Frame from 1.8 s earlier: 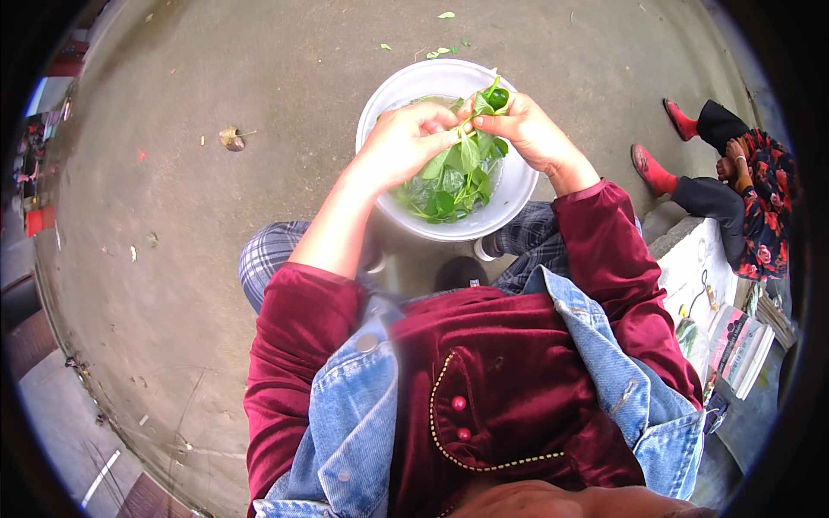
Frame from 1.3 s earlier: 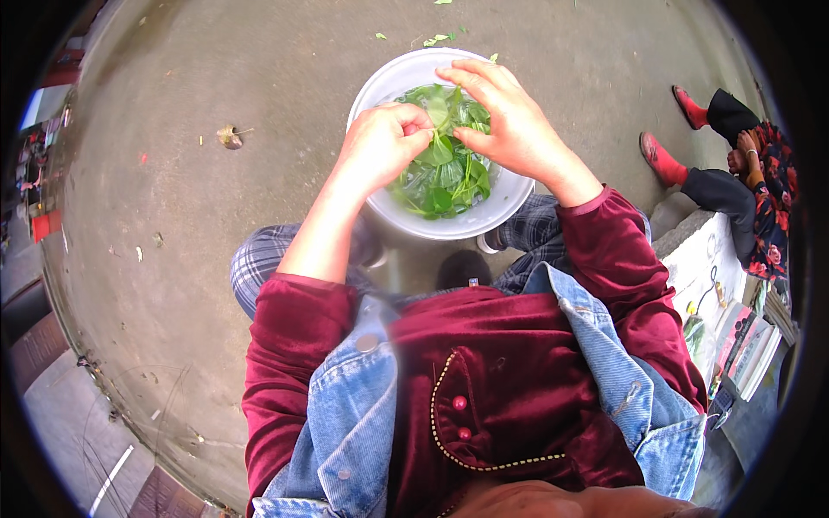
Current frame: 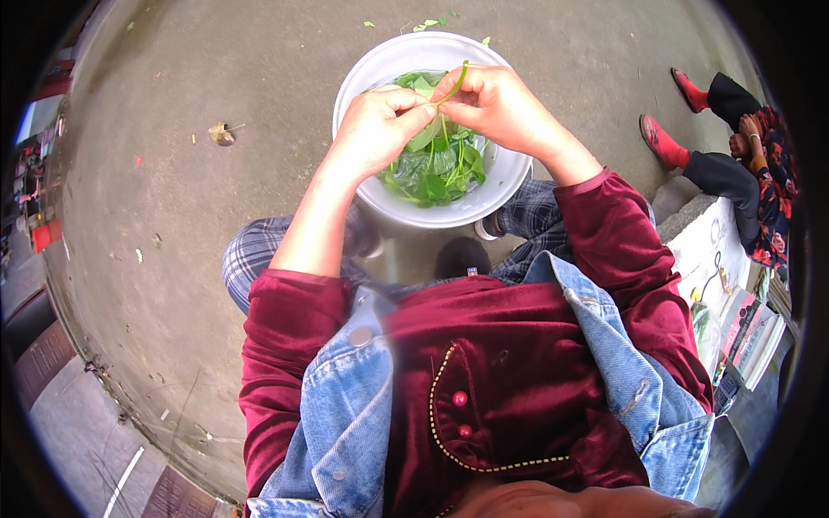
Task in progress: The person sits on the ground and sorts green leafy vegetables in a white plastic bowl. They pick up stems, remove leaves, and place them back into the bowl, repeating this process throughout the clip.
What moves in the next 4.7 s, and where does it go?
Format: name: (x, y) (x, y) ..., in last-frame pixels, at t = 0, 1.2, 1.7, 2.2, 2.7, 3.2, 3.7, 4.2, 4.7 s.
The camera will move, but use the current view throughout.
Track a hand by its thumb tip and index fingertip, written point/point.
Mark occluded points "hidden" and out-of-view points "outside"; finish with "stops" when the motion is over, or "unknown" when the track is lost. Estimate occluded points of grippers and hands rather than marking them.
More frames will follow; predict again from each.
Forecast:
pile of leafy greens: (438, 166) (438, 166) (438, 166) (447, 131) (447, 160) (462, 134) (457, 139) (434, 145) (472, 130)
leafy green sprig: (437, 106) (424, 112) (420, 103) hidden hidden hidden hidden hidden hidden
left hand: (432, 114)/(426, 113) (422, 101)/(420, 106) (425, 89)/(429, 78) (400, 96)/(396, 59) (391, 98)/(389, 60) (365, 89)/(366, 59) (387, 91)/(392, 66) (385, 102)/(386, 67) (383, 100)/(386, 64)
right hand: (443, 110)/(436, 101) (423, 100)/(425, 90) (424, 97)/(430, 103) (421, 176)/(409, 169) (460, 158)/(448, 143) (444, 186)/(435, 182) (403, 167)/(412, 165) (467, 111)/(445, 95) (437, 176)/(410, 173)

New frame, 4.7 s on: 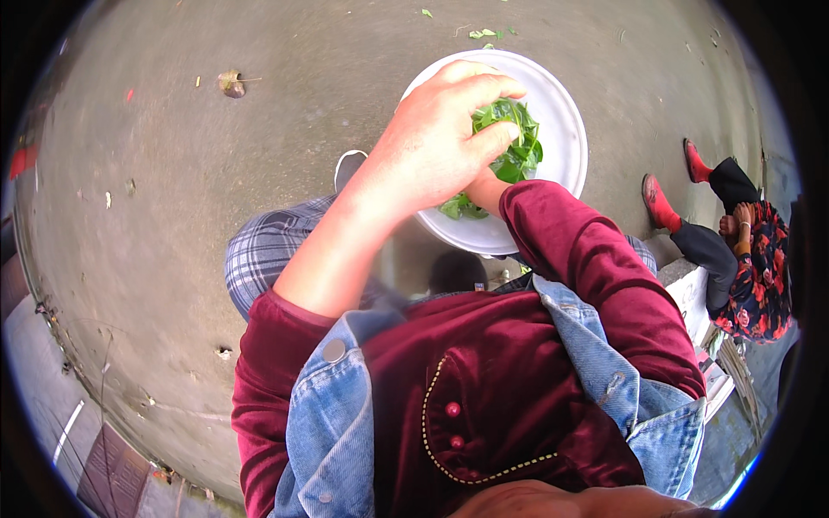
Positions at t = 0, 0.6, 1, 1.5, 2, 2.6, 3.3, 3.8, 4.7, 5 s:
pile of leafy greens: (505, 153) (498, 191) (490, 169) (501, 150) (486, 174) (500, 159) (471, 199) (490, 162) (475, 189) (478, 193)
left hand: (505, 128)/(520, 92) (505, 131)/(513, 104) (490, 126)/(502, 93) (467, 110)/(477, 80) (463, 121)/(478, 87) (469, 118)/(477, 92) (474, 124)/(484, 97) (475, 122)/(484, 95) (484, 123)/(493, 96) (488, 123)/(500, 98)
right hand: (458, 189)/(430, 178) (473, 193)/(458, 167) (477, 132)/(468, 94) (434, 200)/(418, 177) (475, 125)/(463, 101) (435, 213)/(425, 200) (423, 147)/(423, 119) (458, 219)/(443, 198) (504, 206)/(483, 167) (462, 107)/(464, 102)

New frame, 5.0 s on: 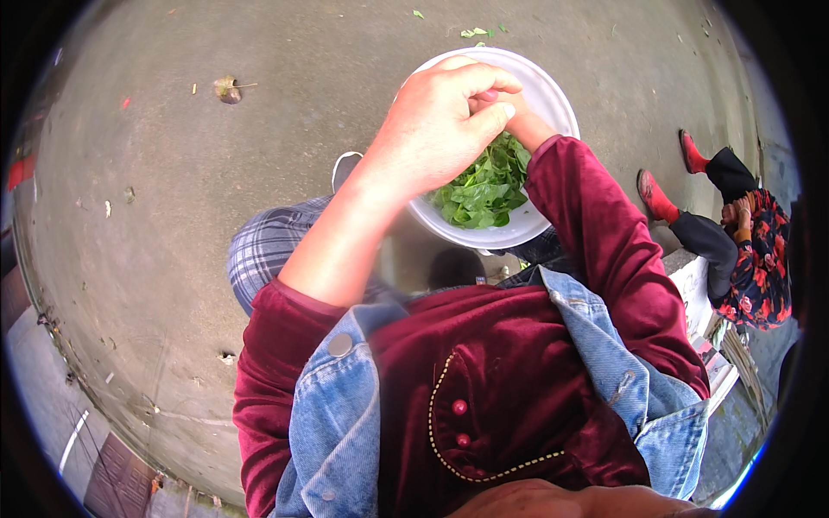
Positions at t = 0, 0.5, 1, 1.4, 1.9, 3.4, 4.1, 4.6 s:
pile of leafy greens: (483, 184) (471, 181) (488, 173) (502, 210) stops
leafy green sprig: hidden hidden hidden (533, 122) (496, 137) (494, 134) (503, 145) (506, 150)
left hand: (506, 109)/(515, 88) (499, 103)/(507, 82) (507, 99)/(512, 75) (526, 137)/(525, 111) (485, 141)/(486, 129) (473, 104)/(482, 100) (494, 138)/(494, 131) (498, 145)/(500, 138)
right hand: (464, 102)/(464, 98) (445, 98)/(443, 91) (482, 100)/(480, 97) (544, 117)/(538, 114) (504, 138)/(500, 138) (531, 139)/(524, 135) (530, 132)/(518, 138) (527, 137)/(516, 144)

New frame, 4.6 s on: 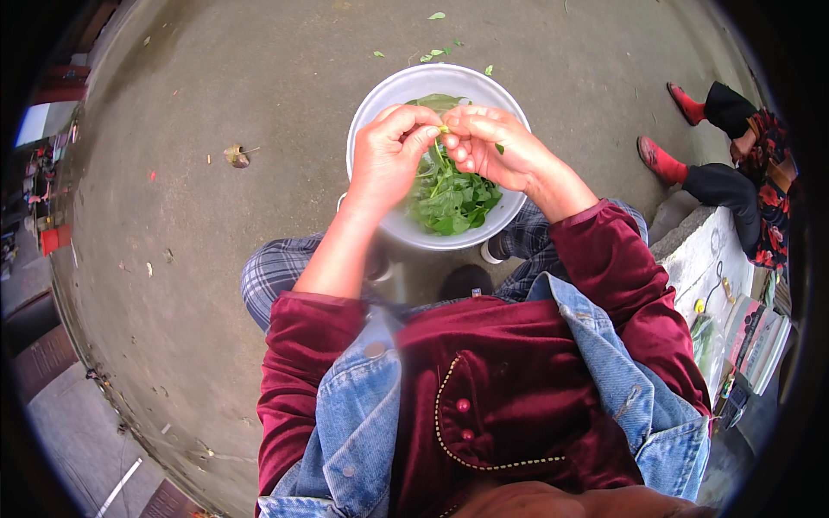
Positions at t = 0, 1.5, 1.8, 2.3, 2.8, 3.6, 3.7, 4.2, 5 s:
pile of leafy greens: (451, 192) (451, 192) (451, 192) (451, 192) (430, 178) (443, 161) (438, 163) (436, 190) (435, 167)
leafy green sprig: (440, 135) (413, 122) hidden hidden hidden hidden hidden hidden hidden
left hand: (434, 133)/(434, 126) (417, 130)/(424, 114) (413, 127)/(422, 106) (382, 89)/(391, 72) (331, 89)/(339, 70) (348, 85)/(356, 73) (346, 85)/(354, 73) (326, 91)/(340, 76) (374, 88)/(384, 77)
right hand: (453, 117)/(447, 126) (566, 63)/(561, 53) (576, 62)/(580, 57) (555, 80)/(565, 53) (445, 137)/(466, 106) (457, 218)/(432, 205) (485, 211)/(457, 192) (397, 149)/(400, 119) (470, 206)/(462, 161)

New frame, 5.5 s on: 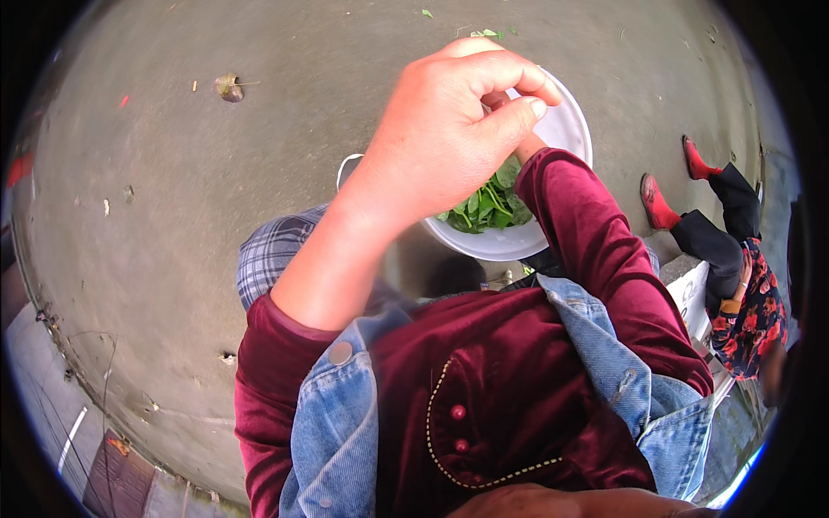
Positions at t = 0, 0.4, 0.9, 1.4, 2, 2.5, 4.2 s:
pile of leafy greens: (487, 201) (485, 200) (503, 174) (475, 209) (490, 162) (500, 149) (519, 149)
left hand: (535, 108)/(544, 99) (527, 106)/(539, 97) (530, 111)/(543, 104) (492, 101)/(508, 89) (513, 107)/(526, 91) (528, 92)/(536, 86) unknown
right hand: (461, 126)/(478, 115) (436, 183)/(430, 170) (503, 193)/(492, 188) (432, 131)/(427, 114) (494, 221)/(476, 213) (468, 206)/(450, 192) (503, 196)/(496, 174)

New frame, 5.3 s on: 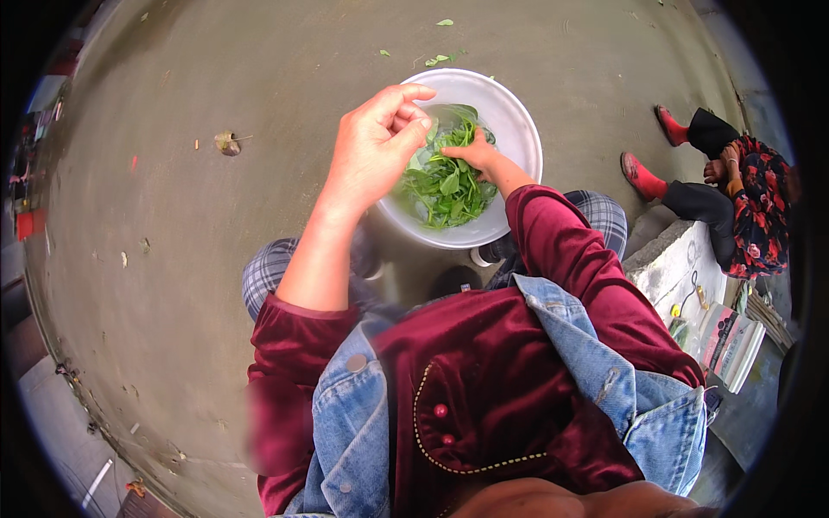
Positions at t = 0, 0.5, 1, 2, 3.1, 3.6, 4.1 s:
pile of leafy greens: (451, 175) (442, 180) (440, 182) (444, 198) (440, 186) (443, 167) (445, 182)
left hand: (426, 122)/(428, 95) (424, 120)/(428, 92) (428, 126)/(436, 100) (397, 125)/(405, 96) (404, 100)/(413, 74) (421, 101)/(428, 79) (415, 104)/(425, 79)
right hand: (442, 154)/(474, 132) (441, 145)/(435, 133) (453, 135)/(460, 124) (414, 142)/(405, 139) (418, 149)/(423, 116) (434, 238)/(419, 228) (460, 135)/(459, 124)

